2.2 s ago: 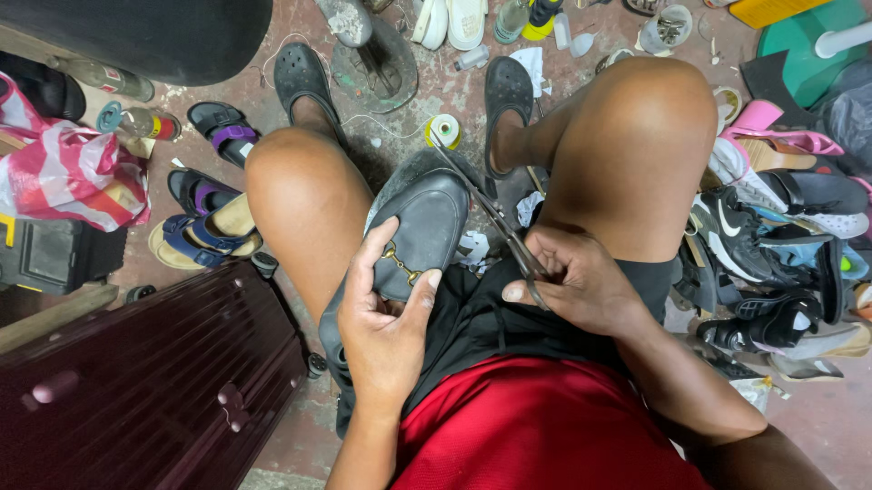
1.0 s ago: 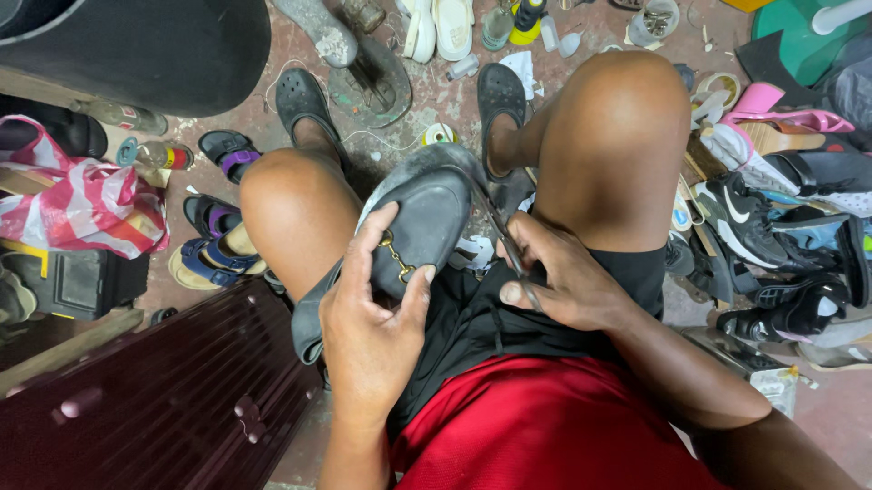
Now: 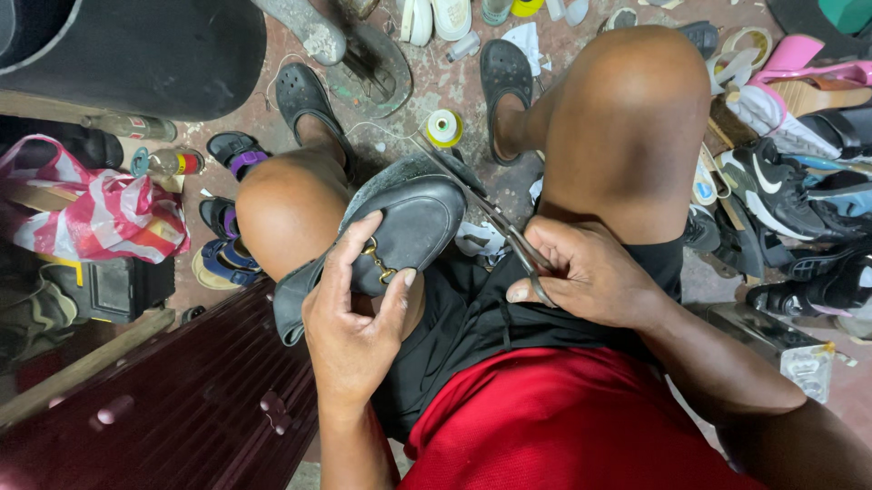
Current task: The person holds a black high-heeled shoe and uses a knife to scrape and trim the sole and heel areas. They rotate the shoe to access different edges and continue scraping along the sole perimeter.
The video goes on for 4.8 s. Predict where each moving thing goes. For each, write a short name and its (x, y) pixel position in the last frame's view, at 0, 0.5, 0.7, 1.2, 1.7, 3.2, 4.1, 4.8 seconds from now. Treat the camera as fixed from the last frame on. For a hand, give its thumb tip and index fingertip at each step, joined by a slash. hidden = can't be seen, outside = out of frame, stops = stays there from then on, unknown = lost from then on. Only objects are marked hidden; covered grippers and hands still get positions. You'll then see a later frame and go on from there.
black leather loafer with gold buckle: (379, 245) (366, 250) (358, 253) (348, 255) (354, 252) (348, 250) (342, 238) (340, 226)
metal scissors: (496, 218) (499, 226) (501, 230) (499, 233) (505, 237) (507, 248) (505, 255) (506, 258)
left hand: (408, 275)/(370, 216) (407, 279)/(388, 223) (406, 280)/(385, 231) (395, 284)/(400, 239) (413, 331)/(423, 295) (439, 246)/(428, 230) (396, 264)/(379, 230) (409, 228)/(388, 213)
right hand: (513, 294)/(546, 273) (509, 300)/(551, 271) (514, 305)/(557, 277) (513, 312)/(554, 277) (523, 317)/(566, 282) (522, 322)/(564, 288) (525, 330)/(569, 298) (526, 335)/(563, 309)

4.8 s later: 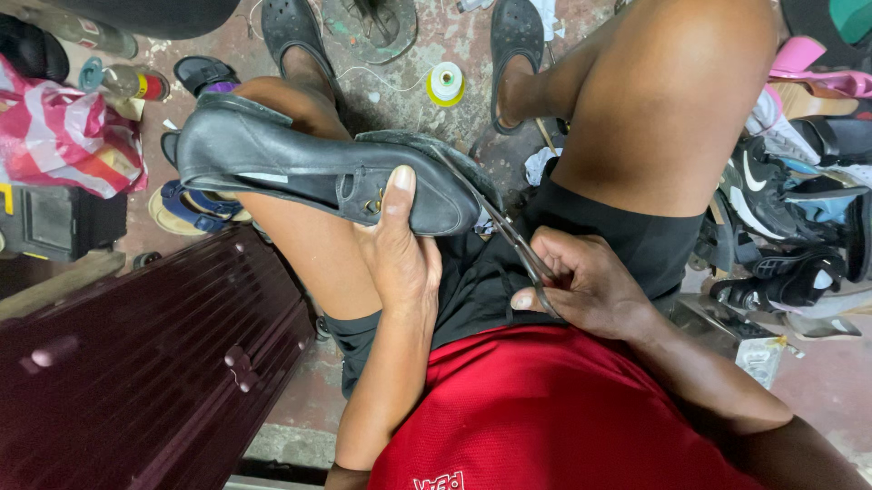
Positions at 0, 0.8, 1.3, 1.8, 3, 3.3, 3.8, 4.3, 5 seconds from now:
black leather loafer with gold buckle: (327, 169) (328, 163) (333, 189) (330, 178) (338, 143) (336, 139) (353, 132) stops
metal scissors: (501, 223) (503, 225) (493, 237) (494, 244) (501, 220) stops
left hand: (404, 180)/(381, 161) (411, 186)/(385, 161) (366, 224)/(376, 187) (389, 188)/(388, 184) (410, 158)/(385, 136) (408, 157)/(380, 135) (418, 153)/(399, 140) (427, 161)/(404, 144) (425, 167)/(402, 140)
right hand: (514, 304)/(554, 281) (516, 304)/(559, 277) (509, 313)/(549, 282) (517, 322)/(542, 301) (503, 295)/(545, 269) stops

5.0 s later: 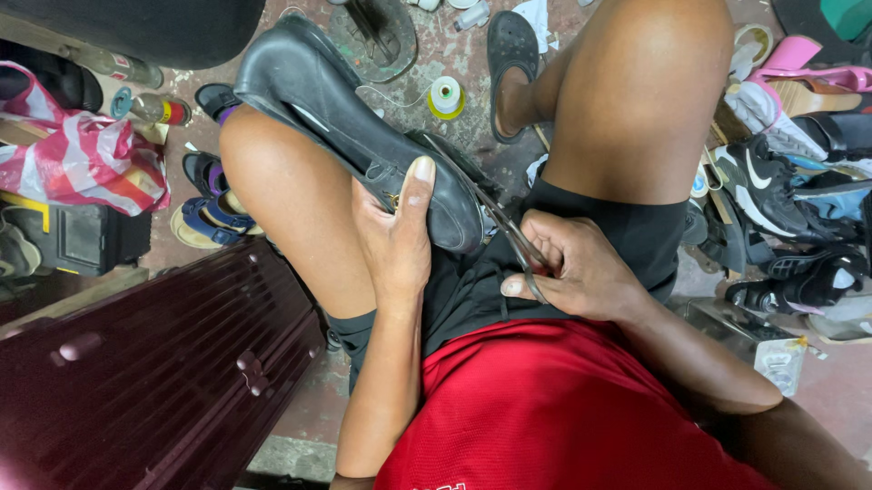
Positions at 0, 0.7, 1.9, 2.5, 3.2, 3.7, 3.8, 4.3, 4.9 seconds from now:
black leather loafer with gold buckle: (357, 136) (366, 137) (359, 135) (358, 143) (385, 144) (384, 145) (386, 146) (382, 157) (366, 176)
metal scissors: (500, 218) (492, 228) (495, 228) (485, 234) (501, 235) (500, 233) (500, 235) (497, 243) (487, 253)
left hand: (423, 169)/(402, 147) (402, 162)/(397, 143) (403, 165)/(376, 138) (387, 164)/(375, 147) (414, 171)/(393, 142) (409, 172)/(393, 141) (415, 172)/(397, 142) (418, 192)/(394, 154) (407, 228)/(372, 154)
right hand: (506, 291)/(544, 265) (496, 305)/(534, 273) (502, 297)/(536, 282) (503, 310)/(527, 288) (506, 312)/(543, 281) (509, 306)/(546, 278) (507, 305)/(543, 279) (505, 315)/(540, 287) (510, 326)/(560, 286)

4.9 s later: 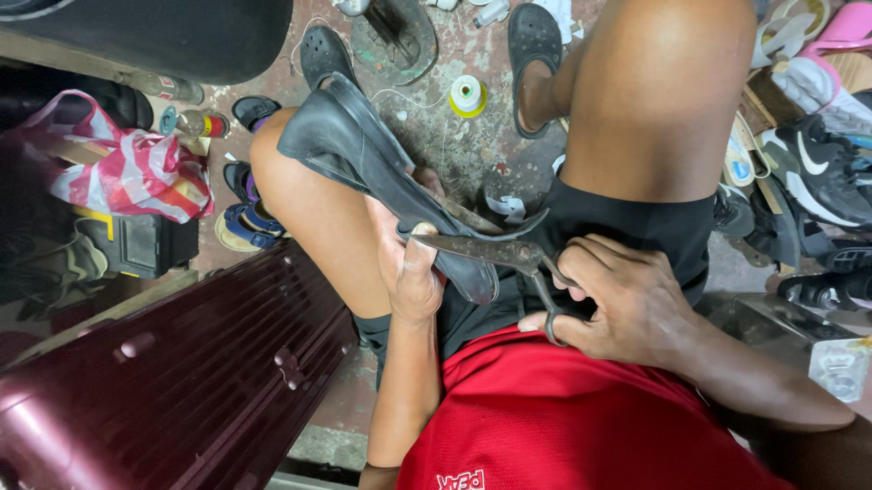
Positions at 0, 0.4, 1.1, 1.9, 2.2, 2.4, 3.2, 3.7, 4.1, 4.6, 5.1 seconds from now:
black leather loafer with gold buckle: (387, 182) (387, 185) (403, 170) (400, 176) (382, 197) (381, 201) (374, 213) (379, 212) (393, 203) (402, 187) (409, 185)
metal scissors: (507, 253) (516, 245) (529, 246) (525, 244) (505, 244) (504, 250) (501, 258) (501, 258) (520, 254) (531, 256) (530, 260)
left hand: (425, 232)/(393, 161) (429, 233)/(395, 159) (452, 206)/(414, 159) (442, 215)/(392, 160) (444, 241)/(399, 170) (443, 254)/(402, 174) (448, 263)/(398, 176) (438, 260)/(401, 179) (449, 247)/(407, 175) (440, 232)/(397, 166) (439, 221)/(415, 160)
right hand: (531, 325)/(580, 286) (550, 309)/(590, 283) (541, 321)/(583, 290) (540, 312)/(585, 277) (525, 318)/(572, 276) (529, 323)/(577, 280) (525, 331)/(572, 283) (534, 335)/(576, 287) (547, 332)/(586, 286) (554, 329)/(599, 293) (555, 330)/(590, 307)

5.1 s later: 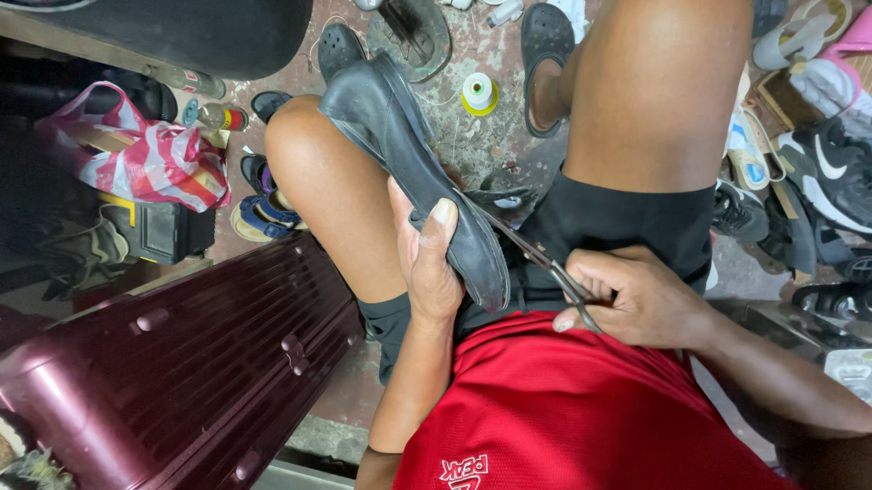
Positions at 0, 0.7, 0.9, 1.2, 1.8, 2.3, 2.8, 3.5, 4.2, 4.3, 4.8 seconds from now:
black leather loafer with gold buckle: (416, 174) (352, 165) (253, 134) (259, 107) hidden hidden (277, 123) (392, 108) (382, 164) (378, 165) (367, 166)
metal scissors: (534, 253) (534, 269) (632, 224) (614, 150) (620, 86) (620, 86) hidden hidden hidden hidden hidden
wide curved knife: hidden hidden hidden hidden hidden hidden hidden outside (509, 220) (497, 218) (472, 212)
left hand: (443, 209)/(423, 150) (383, 199)/(309, 154) (292, 171)/(279, 141) (261, 117)/(281, 105) (404, 84)/(394, 72) (408, 62)/(399, 41) (362, 31)/(334, 17) (414, 135)/(401, 105) (405, 187)/(379, 135) (400, 188)/(382, 139) (388, 194)/(361, 138)
right hand: (557, 324)/(593, 303) (565, 343)/(595, 305) (616, 298)/(648, 282) (598, 144)/(638, 150) (619, 80)/(617, 79) unknown

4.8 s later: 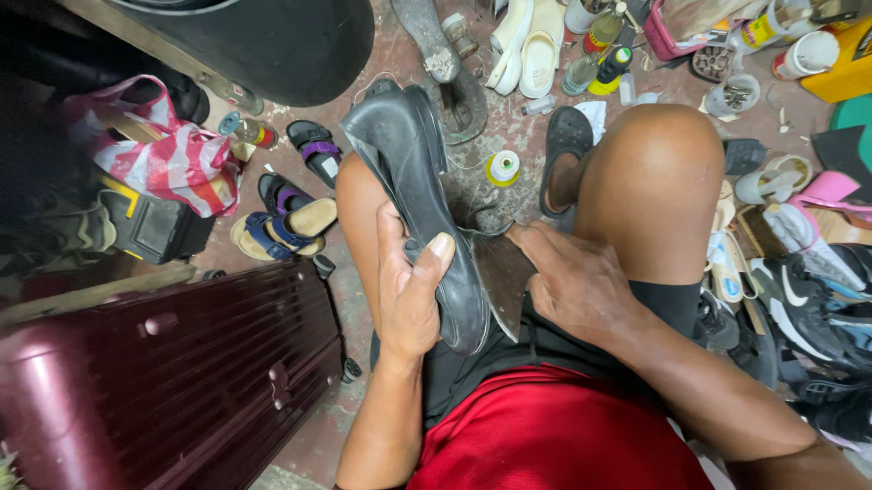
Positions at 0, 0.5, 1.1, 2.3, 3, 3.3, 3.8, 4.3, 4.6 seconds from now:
black leather loafer with gold buckle: (425, 212) (421, 211) (422, 217) (434, 226) (441, 230) (441, 230) (444, 232) (426, 200) (435, 185)
wide curved knife: (501, 272) (497, 263) (491, 255) (494, 272) (495, 256) (497, 270) (506, 257) (613, 190) (587, 156)
left hand: (443, 242)/(421, 185) (442, 245)/(401, 176) (438, 248)/(400, 185) (439, 241)/(436, 195) (444, 248)/(443, 199) (446, 245)/(446, 198) (447, 255)/(455, 206) (448, 242)/(435, 181) (468, 222)/(435, 165)
right hand: (539, 273)/(513, 232) (535, 267)/(513, 223) (530, 255)/(511, 218) (536, 266)/(512, 221) (539, 256)/(519, 217) (541, 265)/(515, 223) (539, 252)/(520, 219) (555, 225)/(529, 217) (504, 234)/(510, 213)

